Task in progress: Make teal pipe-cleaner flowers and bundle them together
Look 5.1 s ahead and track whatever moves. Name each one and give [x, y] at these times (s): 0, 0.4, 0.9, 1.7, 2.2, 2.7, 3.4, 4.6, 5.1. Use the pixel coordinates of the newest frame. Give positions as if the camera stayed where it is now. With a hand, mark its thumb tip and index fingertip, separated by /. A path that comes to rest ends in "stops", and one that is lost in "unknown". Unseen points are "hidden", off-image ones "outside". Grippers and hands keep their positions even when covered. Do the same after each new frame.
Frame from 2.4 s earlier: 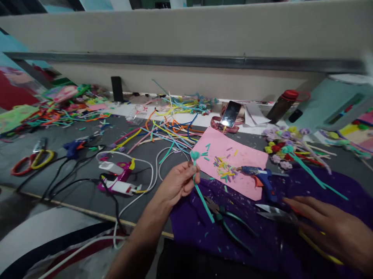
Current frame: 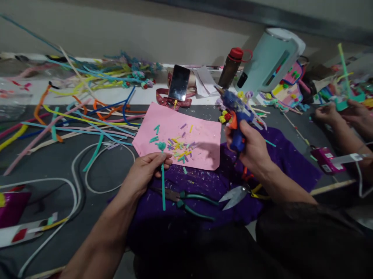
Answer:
teal pipe-cleaner flower: [163, 175] [163, 175] [163, 172] [169, 182] [182, 185] [173, 184] [175, 187] [174, 198] [164, 187]
blue hot glue gun: [237, 111] [240, 55] [239, 108] [193, 144] [167, 125] [154, 130] [154, 130] [163, 132] [184, 151]
scissors with red and yellow handles: [248, 191] [248, 191] [248, 191] [248, 191] [248, 191] [245, 189] [240, 188] [250, 152] [250, 152]
left hand: [168, 157]/[171, 156] [168, 156]/[171, 156] [162, 155]/[167, 154] [163, 157]/[169, 159] [178, 171]/[180, 171] [169, 170]/[175, 173] [174, 171]/[179, 177] [169, 174]/[178, 178] [155, 160]/[166, 161]
right hand: [241, 122]/[231, 128] [256, 71]/[229, 87] [240, 129]/[227, 125] [192, 166]/[190, 150] [173, 128]/[162, 137] [221, 200]/[214, 186] [241, 194]/[234, 189] [172, 140]/[162, 144] [193, 168]/[192, 176]

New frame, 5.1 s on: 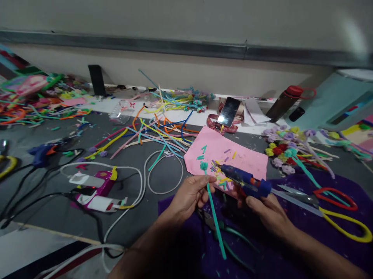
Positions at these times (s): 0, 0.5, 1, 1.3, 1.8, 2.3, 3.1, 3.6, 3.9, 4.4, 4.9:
blue hot glue gun: [245, 181] [243, 184] [240, 187] [239, 188] [238, 189] [238, 191] [237, 191] [238, 191] [239, 191] [256, 184] [248, 194]
left hand: [209, 178]/[216, 181] [210, 177]/[217, 179] [212, 178]/[217, 190] [212, 178]/[216, 190] [213, 179]/[216, 190] [212, 179]/[213, 190] [214, 181]/[214, 194] [214, 180]/[215, 194] [214, 181]/[217, 194] [211, 178]/[217, 183] [214, 180]/[217, 192]
right hand: [245, 198]/[241, 206] [245, 201]/[235, 208] [243, 207]/[235, 205] [242, 205]/[239, 212] [240, 205]/[239, 211] [239, 207]/[239, 210] [240, 206]/[239, 209] [240, 207]/[237, 207] [241, 205]/[241, 208] [251, 201]/[251, 196] [250, 212]/[246, 215]

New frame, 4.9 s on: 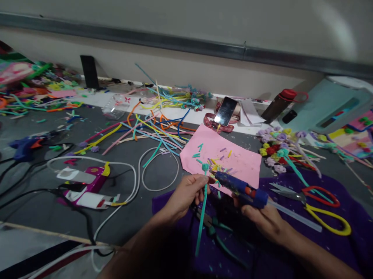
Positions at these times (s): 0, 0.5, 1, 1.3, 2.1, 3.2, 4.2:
teal pipe-cleaner flower: [203, 207] [205, 208] [202, 205] [198, 193] [193, 195] [197, 200] [209, 216]
blue hot glue gun: [242, 190] [239, 189] [250, 189] [241, 177] hidden hidden [251, 173]
left hand: [210, 177]/[213, 188] [211, 179]/[212, 194] [208, 176]/[212, 182] [199, 169]/[205, 174] [200, 169]/[205, 173] [202, 171]/[208, 175] [215, 189]/[212, 198]
right hand: [244, 208]/[240, 211] [241, 205]/[236, 206] [248, 203]/[247, 199] [247, 192]/[249, 179] [235, 187]/[232, 185] [210, 170]/[212, 172] [217, 186]/[216, 189]

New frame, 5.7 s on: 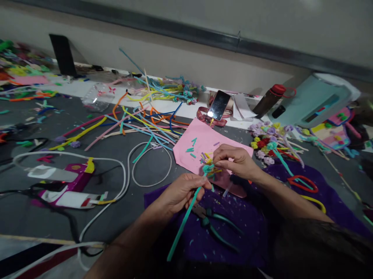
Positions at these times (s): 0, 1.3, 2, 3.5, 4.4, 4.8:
teal pipe-cleaner flower: [190, 208] [187, 212] [185, 209] [181, 206] [185, 200] [185, 202]
left hand: [207, 179]/[210, 189] [209, 184]/[212, 194] [209, 185]/[212, 195] [209, 184]/[212, 196] [204, 179]/[210, 192] [206, 182]/[211, 195]
right hand: [217, 164]/[215, 167] [215, 172]/[213, 174] [216, 172]/[218, 176] [215, 175]/[217, 179] [220, 165]/[211, 160] [212, 171]/[207, 172]

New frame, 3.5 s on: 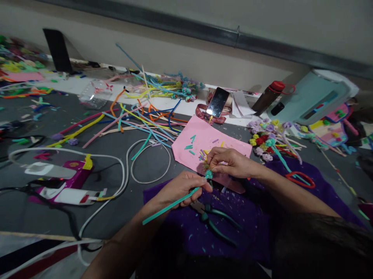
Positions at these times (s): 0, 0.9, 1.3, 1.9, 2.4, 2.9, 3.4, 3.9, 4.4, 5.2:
teal pipe-cleaner flower: [180, 201] [184, 196] [184, 198] [184, 195] [186, 193] [186, 195] [173, 191] [169, 190] [168, 189] [178, 191]
short teal pipe-cleaner piece: hidden hidden hidden hidden hidden hidden hidden [210, 165] [204, 165] [231, 144]
left hand: [207, 180]/[210, 192] [202, 175]/[208, 188] [204, 178]/[209, 191] [201, 170]/[209, 181] [194, 166]/[202, 170] [196, 166]/[203, 172] [190, 166]/[196, 174] [186, 165]/[191, 176] [185, 164]/[190, 174] [194, 165]/[198, 174]
right hand: [213, 171]/[215, 175] [218, 161]/[209, 156] [210, 167]/[205, 168] [219, 150]/[211, 146] [223, 161]/[218, 160] [220, 171]/[216, 171] [211, 167]/[210, 167] [215, 163]/[212, 165] [206, 165]/[205, 166] [234, 147]/[232, 147]

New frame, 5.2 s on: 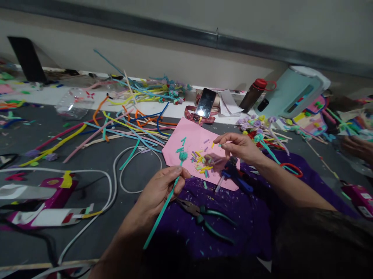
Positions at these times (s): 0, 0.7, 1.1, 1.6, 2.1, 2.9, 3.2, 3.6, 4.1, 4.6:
teal pipe-cleaner flower: [169, 198] [180, 205] [181, 208] [179, 208] [180, 207] [185, 194] [186, 196] [185, 202] [183, 204] [186, 201]
blue hot glue gun: [231, 168] [231, 168] [231, 168] [231, 168] [231, 168] [233, 168] [254, 160] [265, 161] [224, 174] [219, 172]
short teal pipe-cleaner piece: [220, 144] [193, 173] [193, 174] [192, 175] [191, 175] [189, 166] [191, 167] [193, 170] [189, 171] hidden
left hand: [184, 169]/[188, 178] [189, 172]/[194, 179] [192, 176]/[193, 183] [189, 175]/[192, 183] [188, 174]/[190, 181] [188, 168]/[190, 174] [189, 169]/[191, 176] stops
right hand: [223, 146]/[221, 146] [197, 173]/[197, 175] [196, 178]/[196, 180] [194, 174]/[193, 178] [193, 174]/[193, 177] [237, 177]/[240, 173] [253, 168]/[248, 166] [268, 161]/[251, 162] [232, 191]/[225, 205] [226, 186]/[226, 200]

